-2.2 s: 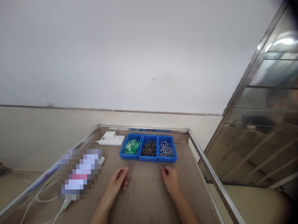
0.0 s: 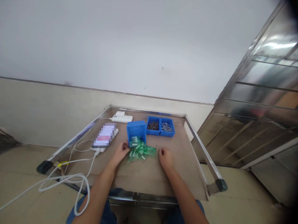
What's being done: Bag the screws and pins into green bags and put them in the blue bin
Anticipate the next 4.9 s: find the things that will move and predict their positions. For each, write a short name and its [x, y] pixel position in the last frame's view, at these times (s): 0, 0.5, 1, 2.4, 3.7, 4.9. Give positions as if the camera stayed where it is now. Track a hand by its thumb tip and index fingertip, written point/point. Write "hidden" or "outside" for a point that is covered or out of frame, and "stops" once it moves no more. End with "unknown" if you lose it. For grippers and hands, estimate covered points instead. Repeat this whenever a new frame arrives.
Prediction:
blue plastic bin: [136, 133] [136, 131] hidden hidden [140, 123] [140, 123]
left hand: [130, 148]/[129, 145] [134, 136]/[132, 140] unknown
right hand: [161, 150]/[161, 154] [161, 149]/[161, 154] [161, 149]/[161, 154] [161, 148]/[161, 153] [157, 147]/[158, 146] [150, 136]/[151, 137]

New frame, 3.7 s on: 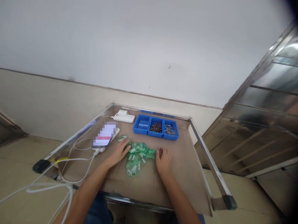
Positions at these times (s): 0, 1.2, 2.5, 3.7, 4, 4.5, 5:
blue plastic bin: [156, 127] [156, 127] [157, 133] stops
bunch of small green bags: [138, 156] [137, 151] stops
bunch of dark bronze screws: [156, 128] [156, 128] [156, 134] [157, 135] [157, 138] [156, 141] [156, 141]
left hand: [130, 147]/[131, 139] [132, 149]/[133, 141] [142, 149]/[144, 139] [152, 141]/[148, 128] stops
right hand: [158, 152]/[160, 150] [152, 139]/[153, 139] [158, 142]/[154, 142] [167, 137]/[166, 144] stops

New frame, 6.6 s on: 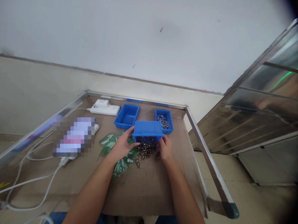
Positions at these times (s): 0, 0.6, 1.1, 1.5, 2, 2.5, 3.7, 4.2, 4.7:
blue plastic bin: [148, 132] [148, 136] [145, 127] [147, 126] [145, 124] [145, 119] stops
blue plastic bin: [164, 121] [164, 121] [164, 121] [164, 121] [164, 121] [164, 121] [166, 126] [168, 132] [169, 137]
bunch of dark bronze screws: [147, 149] [147, 153] [145, 150] [145, 150] [145, 150] [145, 150] [143, 145] [144, 142] [142, 145]
bunch of silver pins: [163, 122] [163, 122] [163, 122] [163, 122] [163, 122] [163, 122] [165, 128] [167, 133] [168, 141]
left hand: [139, 142]/[136, 126] [138, 140]/[139, 127] [139, 138]/[134, 125] [135, 132]/[136, 124] [134, 131]/[135, 125] [129, 130]/[132, 124] [161, 155]/[166, 148] [154, 157]/[160, 148] [157, 167]/[160, 154]

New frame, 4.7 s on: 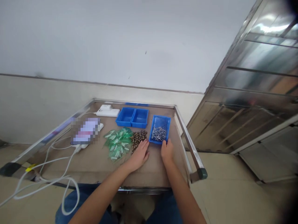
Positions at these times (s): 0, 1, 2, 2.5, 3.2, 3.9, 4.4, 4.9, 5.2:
blue plastic bin: [160, 130] [158, 133] [155, 134] [154, 134] [152, 134] [152, 134] [150, 138] [157, 138] [165, 120]
bunch of silver pins: [159, 134] [156, 139] [154, 139] [152, 141] [151, 147] [151, 148] [151, 151] stops
left hand: [149, 152]/[151, 143] [144, 152]/[147, 140] [143, 151]/[146, 142] [141, 151]/[145, 141] [141, 151]/[145, 141] [141, 152]/[145, 140] [142, 151]/[147, 140] [141, 153]/[147, 140] [140, 152]/[145, 137]
right hand: [165, 141]/[164, 140] [163, 144]/[163, 140] [162, 142]/[162, 142] [161, 144]/[160, 141] [162, 148]/[159, 142] [163, 145]/[161, 142] [163, 145]/[161, 139] [164, 139]/[162, 136] [167, 130]/[166, 131]

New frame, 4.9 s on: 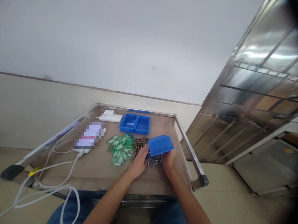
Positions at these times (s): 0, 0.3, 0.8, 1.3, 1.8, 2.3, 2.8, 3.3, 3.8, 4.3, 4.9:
blue plastic bin: [161, 145] [168, 128] [158, 129] [156, 126] stops
bunch of small green bags: [122, 149] [122, 149] [122, 149] [122, 149] [122, 149] [121, 146] [123, 144] [124, 143] [126, 148] [126, 146] [125, 142]
bunch of silver pins: [154, 160] [154, 160] [154, 160] [154, 160] [152, 154] [154, 153] [154, 151] [154, 150] [154, 152] [150, 152] [150, 152]
left hand: [144, 159]/[151, 146] [144, 158]/[150, 143] [144, 162]/[156, 150] [143, 161]/[155, 150] [139, 163]/[148, 154] [125, 159]/[132, 151] [128, 156]/[131, 147] [128, 155]/[130, 145] [120, 144]/[119, 139] unknown
right hand: [168, 146]/[165, 144] [170, 137]/[169, 139] [165, 131]/[163, 135] [168, 131]/[164, 135] [150, 154]/[155, 147] [145, 153]/[150, 144] [141, 149]/[146, 142] [143, 150]/[146, 143] [143, 150]/[146, 144] [145, 146]/[145, 142] [142, 134]/[141, 134]

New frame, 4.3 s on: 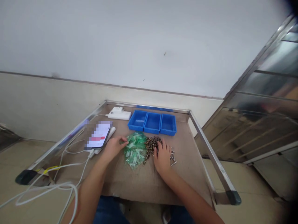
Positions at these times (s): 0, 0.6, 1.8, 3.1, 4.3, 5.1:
small green plastic bag: hidden [144, 133] [146, 139] [147, 138] [137, 119] [137, 119]
right hand: [157, 148]/[157, 142] [154, 134]/[152, 134] [150, 139]/[148, 137] [150, 139]/[151, 141] [157, 134]/[153, 138] [148, 133]/[147, 135]

